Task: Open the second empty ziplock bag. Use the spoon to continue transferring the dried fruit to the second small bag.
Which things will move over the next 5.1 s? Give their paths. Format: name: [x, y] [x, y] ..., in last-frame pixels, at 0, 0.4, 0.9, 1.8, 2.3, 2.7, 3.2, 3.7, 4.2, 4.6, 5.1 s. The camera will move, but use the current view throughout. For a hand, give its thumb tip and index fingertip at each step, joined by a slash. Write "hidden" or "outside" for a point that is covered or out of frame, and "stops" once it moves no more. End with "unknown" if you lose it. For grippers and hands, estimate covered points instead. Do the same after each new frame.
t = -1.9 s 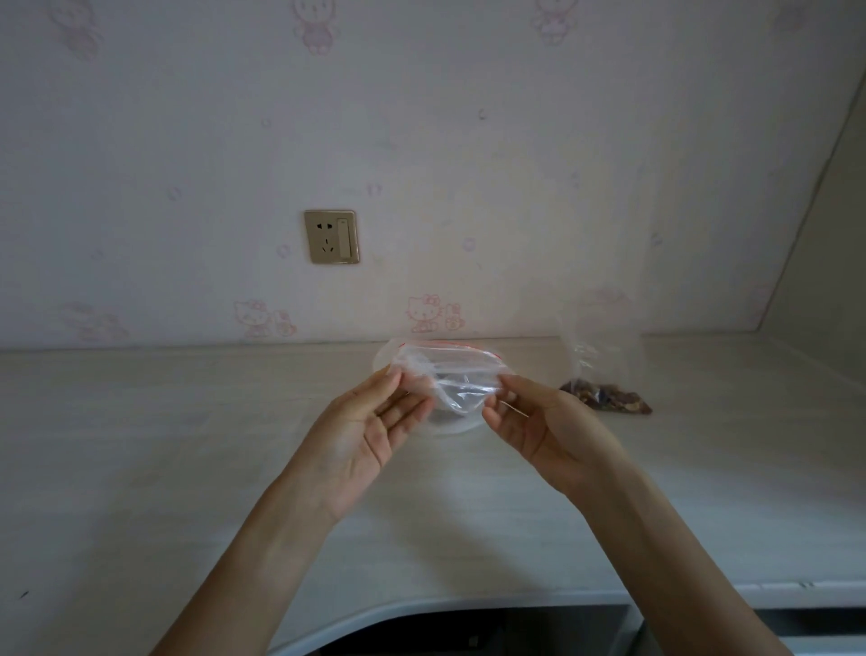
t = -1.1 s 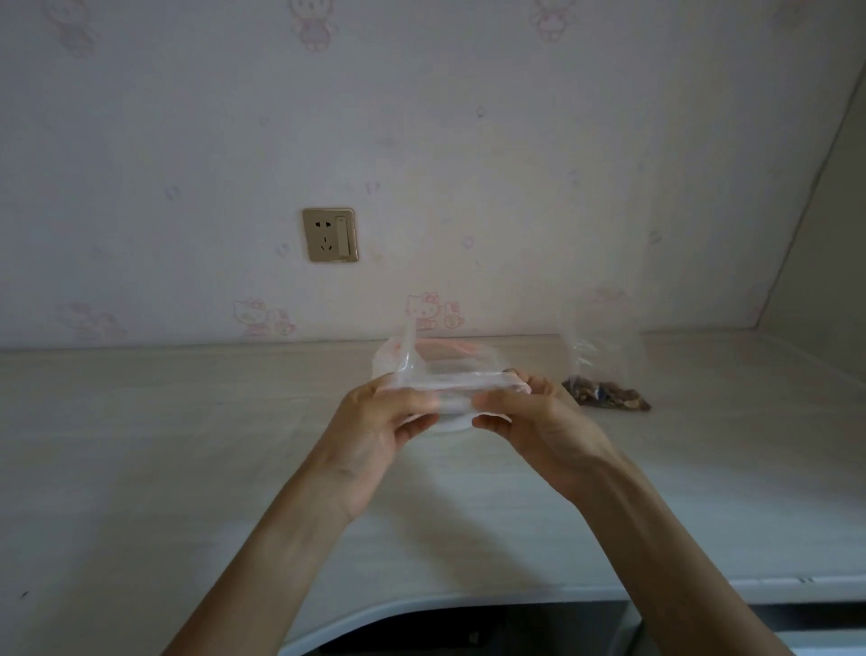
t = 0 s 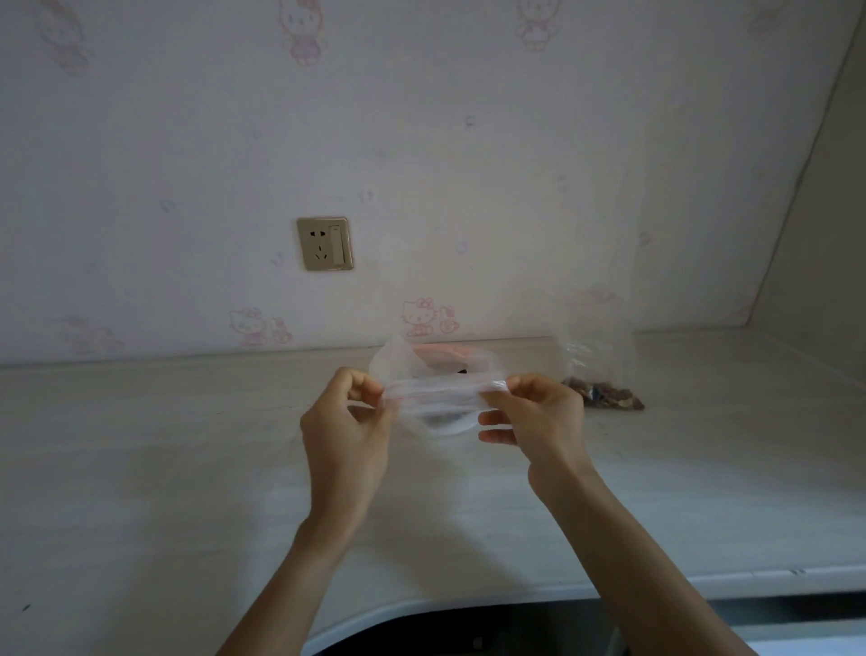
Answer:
small clear ziplock bag: [441, 396] [444, 400] [445, 406] [450, 412] [449, 432] [449, 453] stops
metal spoon: hidden hidden hidden hidden hidden [493, 400] [493, 400] [490, 400] [452, 385] [463, 389] [447, 389]
left hand: [393, 395]/[380, 399] [400, 396]/[406, 392] [396, 388]/[397, 396] [383, 427]/[419, 406] [454, 442]/[432, 422] [447, 486]/[430, 444] [440, 448]/[428, 428] [379, 363]/[357, 377] [402, 392]/[400, 399] [394, 393]/[403, 390] [393, 379]/[408, 366]
right hand: [485, 390]/[496, 395] [482, 396]/[481, 392] [491, 390]/[471, 385] [494, 400]/[498, 399] [488, 413]/[460, 427] [473, 462]/[482, 459] [465, 433]/[464, 431] [500, 384]/[517, 393] [474, 363]/[467, 373] [488, 371]/[477, 379] [470, 374]/[459, 382]

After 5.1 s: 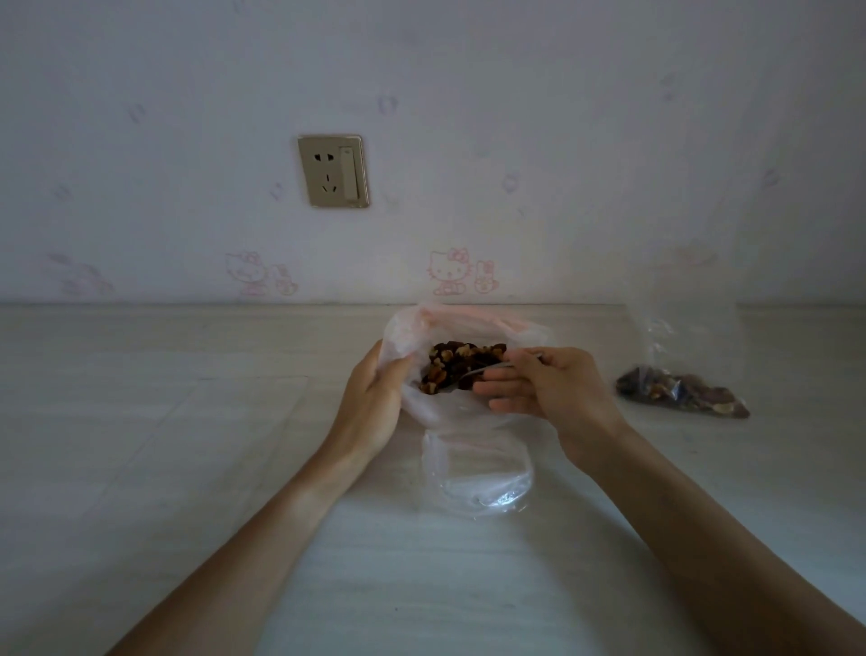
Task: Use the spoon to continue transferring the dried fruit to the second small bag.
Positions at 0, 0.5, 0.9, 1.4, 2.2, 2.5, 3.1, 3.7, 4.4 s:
small clear ziplock bag: [478, 472] [478, 472] [478, 472] [491, 486] [495, 481] [495, 481] [495, 481] [495, 481] [500, 456]
metal spoon: [480, 371] [499, 358] [523, 349] [515, 412] [536, 349] [497, 371] [483, 374] [531, 348] [561, 430]
left hand: [412, 355]/[432, 338] [417, 351]/[380, 359] [451, 423]/[416, 449] [439, 440]/[437, 451] [416, 353]/[381, 386] [422, 376]/[400, 398] [428, 368]/[407, 391] [470, 415]/[429, 447] [442, 408]/[456, 411]
right hand: [512, 355]/[496, 364] [550, 343]/[526, 352] [574, 322]/[552, 334] [533, 346]/[525, 379] [564, 303]/[552, 333] [521, 345]/[511, 364] [528, 356]/[503, 372] [593, 317]/[572, 334] [623, 386]/[587, 411]

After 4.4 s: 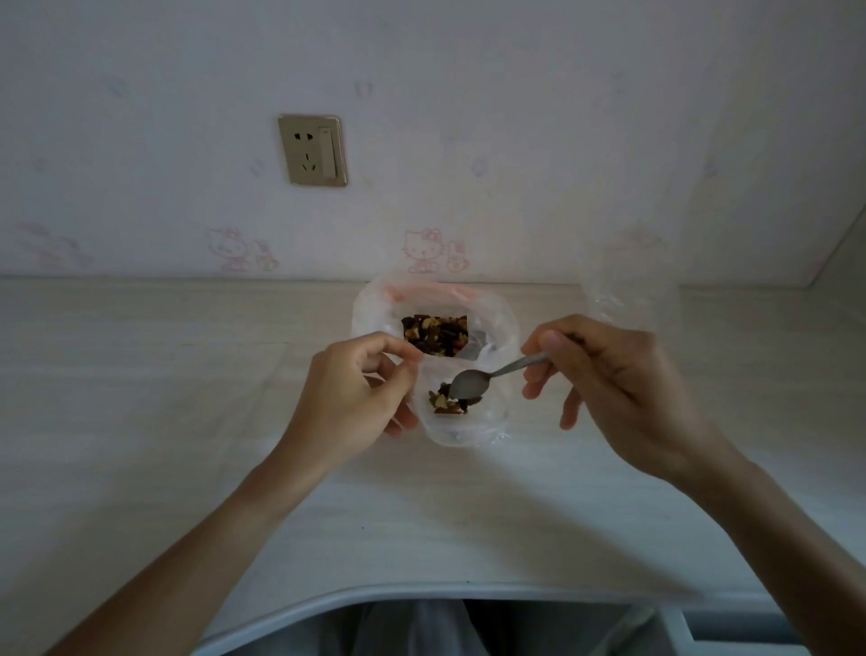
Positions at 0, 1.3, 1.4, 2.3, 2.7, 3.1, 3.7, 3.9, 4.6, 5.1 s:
small clear ziplock bag: [459, 404] [453, 414] [453, 414] [453, 414] [453, 414] [457, 426] [450, 420] stops
metal spoon: [503, 369] [469, 335] [468, 337] [477, 314] [505, 335] [492, 378] [483, 319] [483, 332] [450, 341] [453, 330]
left hand: [408, 363]/[420, 364] [398, 305]/[376, 324] [402, 304]/[378, 327] [392, 290]/[355, 266] [420, 362]/[407, 379] [413, 382]/[419, 387] [380, 314]/[348, 335] [401, 336]/[385, 354] [400, 347]/[402, 345] [382, 321]/[392, 343]
right hand: [553, 329]/[525, 354] [507, 300]/[490, 319] [502, 307]/[486, 324] [521, 294]/[499, 311] [562, 301]/[536, 323] [541, 342]/[514, 364] [536, 287]/[514, 309] [508, 292]/[500, 321] [472, 321]/[463, 337] [489, 317]/[474, 329]

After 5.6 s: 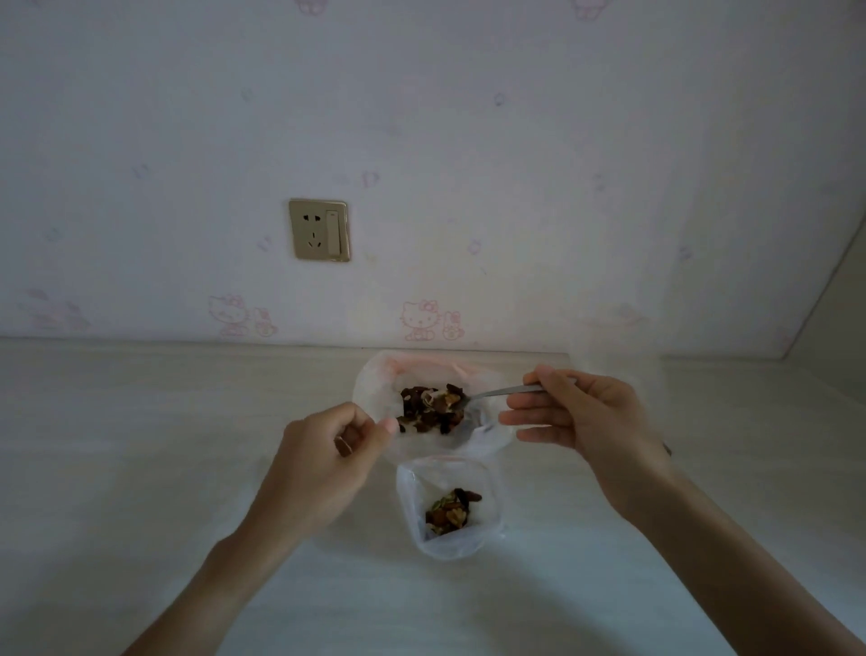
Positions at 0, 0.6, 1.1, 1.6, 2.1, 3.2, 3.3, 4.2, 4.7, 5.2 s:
metal spoon: [490, 394] [505, 472] [489, 432] [473, 408] [448, 412] [489, 394] [497, 412] [486, 454] [486, 414] [470, 428]
left hand: [391, 418]/[369, 454] [407, 468]/[407, 496] [412, 461]/[399, 483] [398, 394]/[390, 409] [398, 396]/[397, 407] [388, 406]/[380, 405] [409, 432]/[398, 450] [397, 466]/[409, 480] [405, 408]/[373, 419] [427, 461]/[398, 435]
right hand: [540, 368]/[519, 387] [551, 448]/[530, 460] [545, 398]/[525, 420] [484, 376]/[483, 397] [468, 395]/[461, 403] [541, 363]/[522, 385] [549, 376]/[529, 400] [544, 411]/[519, 439] [504, 382]/[493, 406] [502, 380]/[493, 409]

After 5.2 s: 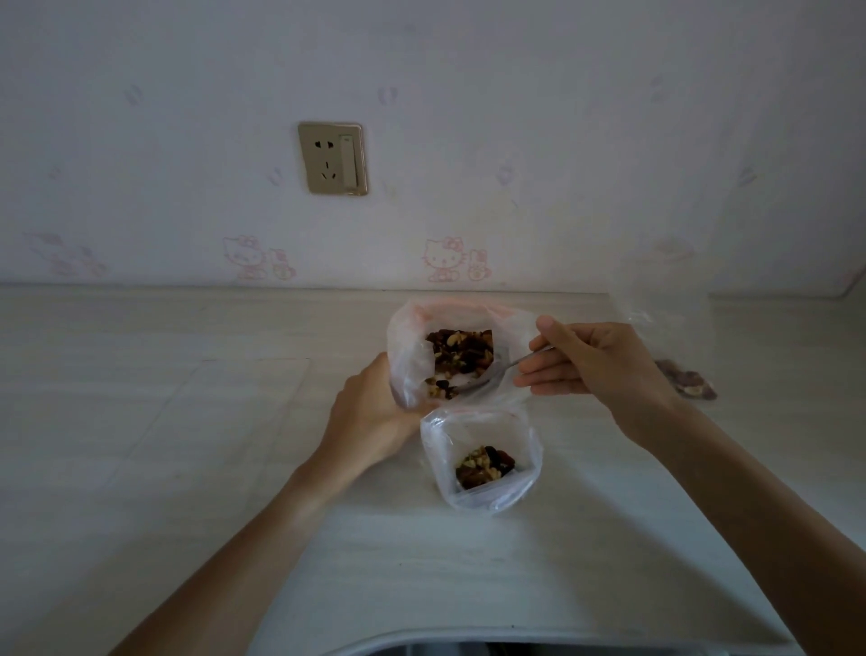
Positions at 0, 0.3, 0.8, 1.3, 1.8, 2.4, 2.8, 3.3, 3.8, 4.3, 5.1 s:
small clear ziplock bag: [482, 460] [482, 460] [482, 460] [482, 460] [482, 460] [489, 465] [492, 455] [473, 442] stops
metal spoon: [502, 369] [492, 374] [486, 360] [478, 352] [506, 340] [549, 416] [559, 445] [547, 400] [533, 350] [468, 364] [469, 348]
left hand: [459, 403]/[426, 378] [456, 406]/[424, 375] [431, 403]/[422, 371] [433, 402]/[426, 370] [423, 346]/[395, 334] [467, 408]/[461, 426] [457, 405]/[464, 417] [444, 374]/[434, 398] [433, 325]/[403, 345] [395, 358]/[393, 365] [410, 359]/[413, 356]
right hand: [538, 319]/[527, 350] [511, 328]/[506, 360] [515, 326]/[509, 353] [507, 321]/[495, 344] [545, 313]/[527, 335] [600, 363]/[581, 396] [591, 435]/[584, 439] [618, 335]/[592, 372] [568, 310]/[544, 341] [497, 349]/[489, 360] [496, 339]/[487, 347]

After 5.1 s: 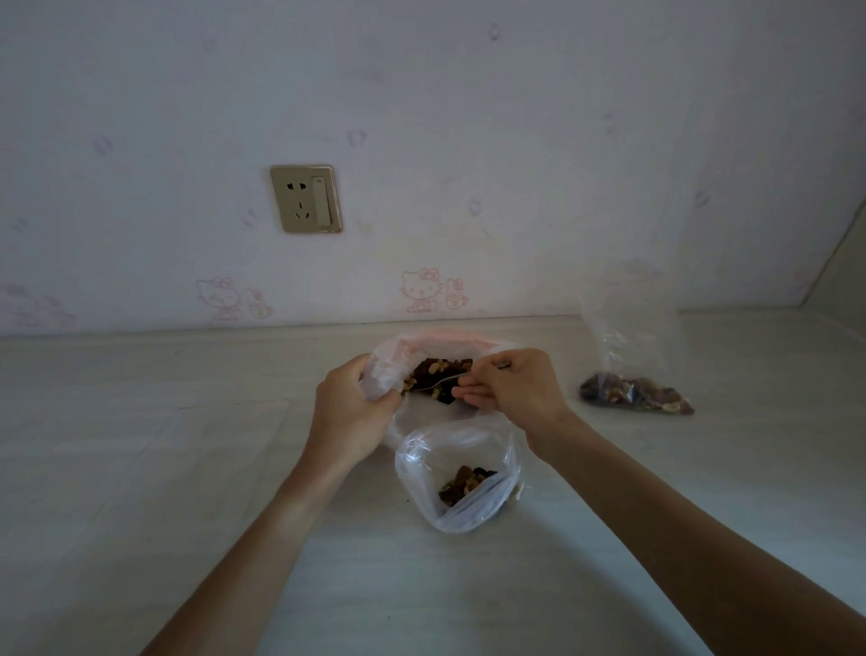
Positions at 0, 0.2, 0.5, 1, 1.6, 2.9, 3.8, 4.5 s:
metal spoon: [451, 379] [459, 377] [479, 371] [512, 396] [522, 454] [456, 391] [473, 374] [523, 426]
left hand: [391, 395]/[394, 391] [392, 380]/[395, 377] [397, 360]/[382, 341] [417, 422]/[409, 446] [414, 453]/[422, 460] [420, 414]/[419, 410] [402, 375]/[395, 392] [423, 431]/[407, 459]
right hand: [477, 369]/[468, 377] [484, 369]/[476, 374] [516, 362]/[505, 366] [563, 379]/[552, 387] [580, 444]/[564, 439] [493, 379]/[479, 392] [508, 367]/[497, 371] [576, 400]/[564, 409]

